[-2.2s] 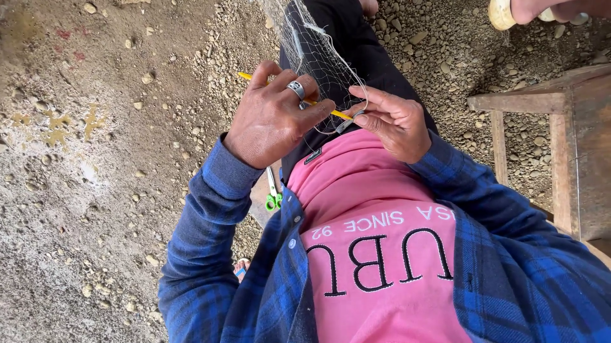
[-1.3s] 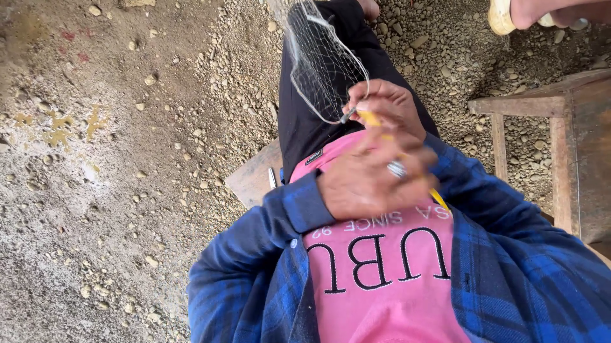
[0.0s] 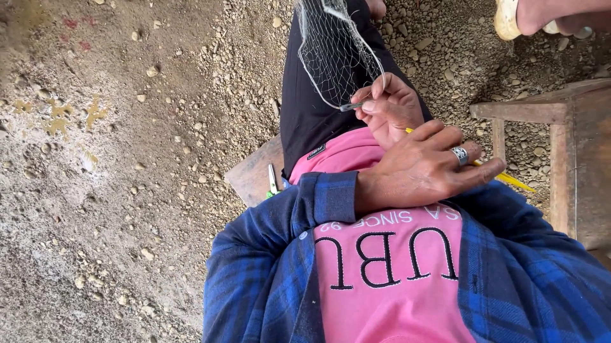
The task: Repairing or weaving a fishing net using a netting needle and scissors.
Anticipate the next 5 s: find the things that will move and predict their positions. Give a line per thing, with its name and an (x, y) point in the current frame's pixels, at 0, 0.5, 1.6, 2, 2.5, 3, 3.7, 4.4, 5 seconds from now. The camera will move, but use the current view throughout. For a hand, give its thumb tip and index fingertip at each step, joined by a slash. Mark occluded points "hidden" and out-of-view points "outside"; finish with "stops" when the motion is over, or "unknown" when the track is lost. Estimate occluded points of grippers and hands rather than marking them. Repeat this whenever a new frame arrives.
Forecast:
yellow netting needle: (472, 160) (477, 167) (320, 129) (322, 130) (353, 115) (318, 113) (322, 127) (419, 167) (456, 173)
white mesh fishing net: (337, 55) (333, 63) (330, 63) (328, 65) (323, 64) (323, 62) (320, 65) (326, 66) (337, 65)
left hand: (472, 157)/(505, 161) (475, 169)/(512, 170) (309, 141)/(316, 125) (304, 144)/(315, 129) (345, 122)/(348, 111) (315, 116)/(330, 110) (348, 134)/(353, 132) (429, 173)/(442, 167) (467, 182)/(488, 180)
right hand: (364, 104)/(377, 95) (362, 116)/(375, 105) (349, 109)/(363, 58) (351, 114)/(355, 64) (345, 120)/(355, 64) (349, 116)/(350, 61) (343, 118)/(343, 66) (358, 110)/(345, 72) (363, 111)/(362, 65)

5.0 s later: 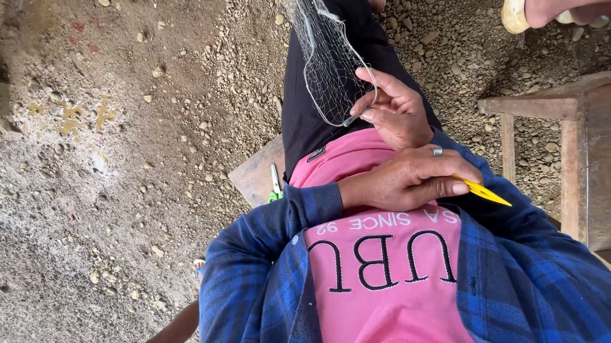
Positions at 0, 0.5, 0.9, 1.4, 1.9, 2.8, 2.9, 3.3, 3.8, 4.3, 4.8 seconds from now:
yellow netting needle: (454, 178) (459, 179) (465, 179) (470, 175) (464, 159) (376, 108) stops
white mesh fishing net: (334, 67) (346, 69) (354, 67) (365, 62) (350, 43) (331, 39) (334, 37) (324, 49) (324, 50) (333, 51) (336, 55)
green-handled scissors: (276, 186) (276, 186) (276, 186) (276, 186) (276, 186) (276, 186) (276, 186) (270, 187) (258, 177) (308, 149) (329, 139)
left hand: (466, 188)/(488, 186) (472, 181)/(485, 182) (471, 181)/(481, 188) (470, 175)/(480, 182) (462, 159)/(482, 156) (266, 176)/(264, 172) (279, 197)/(272, 191) (285, 196)/(275, 187) (277, 178)/(271, 165) (316, 180)/(329, 157) (329, 174)/(343, 152)
right hand: (361, 113)/(359, 66) (370, 119)/(368, 76) (382, 117)/(380, 71) (405, 111)/(397, 90) (383, 93)/(381, 76) (365, 82)/(357, 75) (361, 87)/(358, 75) (349, 110)/(357, 84) (345, 114)/(358, 87) (353, 118)/(365, 89) (355, 124)/(363, 93)

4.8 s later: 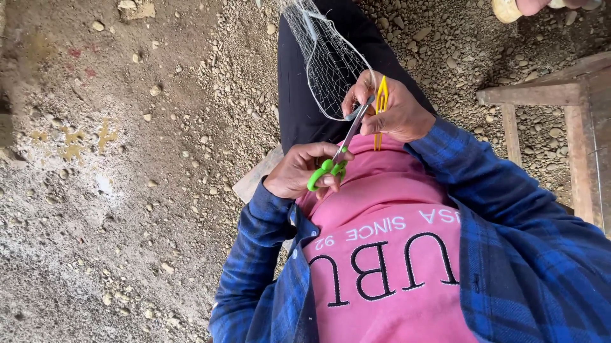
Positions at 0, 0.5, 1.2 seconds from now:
yellow netting needle: (380, 111) (379, 113) (392, 94)
white mesh fishing net: (334, 63) (331, 66) (356, 39)
green-handled scissors: (339, 154) (351, 146) (281, 184)
left hand: (337, 182)/(349, 158) (339, 180)/(349, 155) (279, 189)/(274, 179)
right hand: (358, 130)/(363, 98) (360, 136)/(362, 104) (415, 50)/(383, 70)

